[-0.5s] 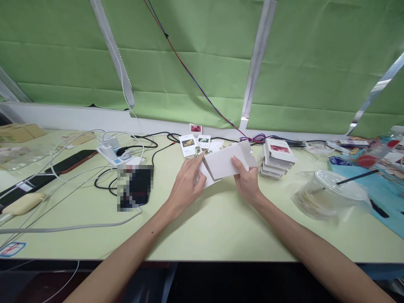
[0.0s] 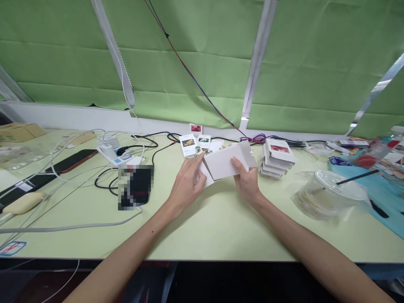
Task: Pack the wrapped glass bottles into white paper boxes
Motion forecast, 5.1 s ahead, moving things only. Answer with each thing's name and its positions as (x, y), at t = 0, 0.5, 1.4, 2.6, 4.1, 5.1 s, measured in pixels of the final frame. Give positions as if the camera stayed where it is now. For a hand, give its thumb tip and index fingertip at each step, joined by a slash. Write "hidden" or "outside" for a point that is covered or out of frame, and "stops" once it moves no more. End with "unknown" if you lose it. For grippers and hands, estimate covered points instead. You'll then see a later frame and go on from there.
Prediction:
white paper box: (227, 162) (224, 164) (222, 166) (220, 167) stops
left hand: (200, 172)/(205, 153) (200, 172)/(205, 154) (205, 172)/(208, 157) (214, 180)/(209, 157) stops
right hand: (232, 158)/(231, 155) (230, 159)/(229, 154) (227, 161)/(227, 157) (226, 162)/(226, 157) (229, 161)/(224, 157) (241, 153)/(229, 155)

